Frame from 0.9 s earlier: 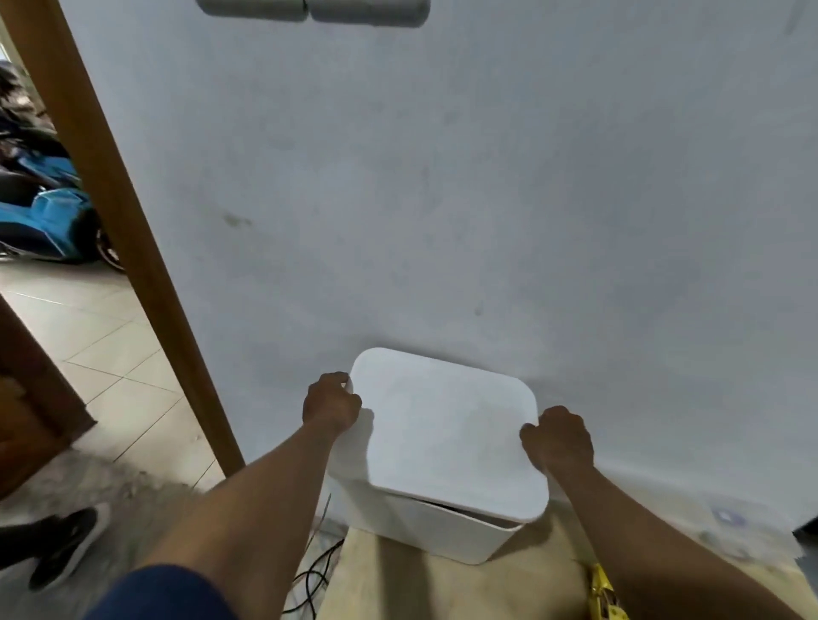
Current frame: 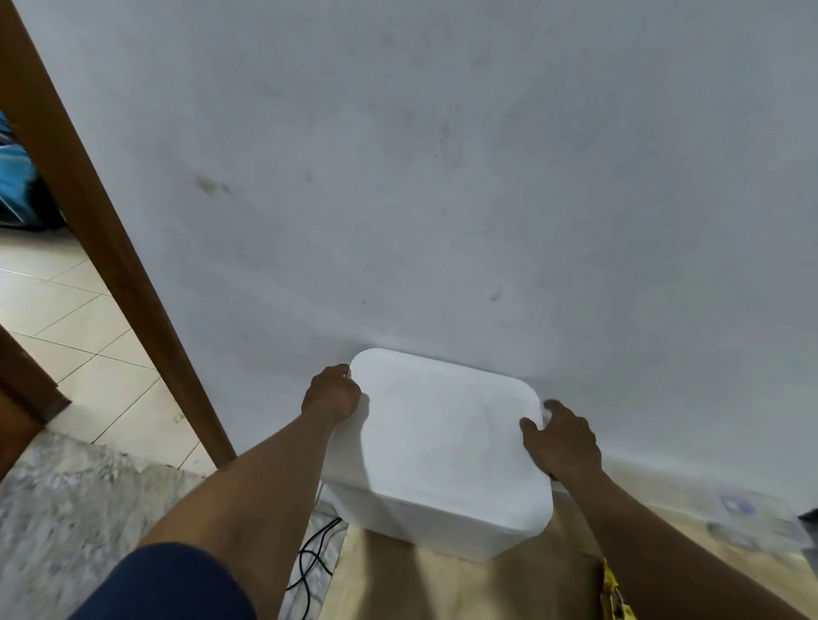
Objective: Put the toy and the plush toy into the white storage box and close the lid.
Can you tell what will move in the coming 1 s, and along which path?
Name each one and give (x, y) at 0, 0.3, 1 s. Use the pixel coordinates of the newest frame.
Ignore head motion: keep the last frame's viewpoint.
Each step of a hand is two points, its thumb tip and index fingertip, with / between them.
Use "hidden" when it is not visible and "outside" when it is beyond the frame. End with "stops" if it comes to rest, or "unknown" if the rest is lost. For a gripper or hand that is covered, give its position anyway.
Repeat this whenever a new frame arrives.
left hand: (344, 380)/(353, 381) (351, 382)/(358, 355) (356, 382)/(362, 355)
right hand: (525, 417)/(543, 407) (521, 410)/(535, 393) (521, 410)/(533, 388)

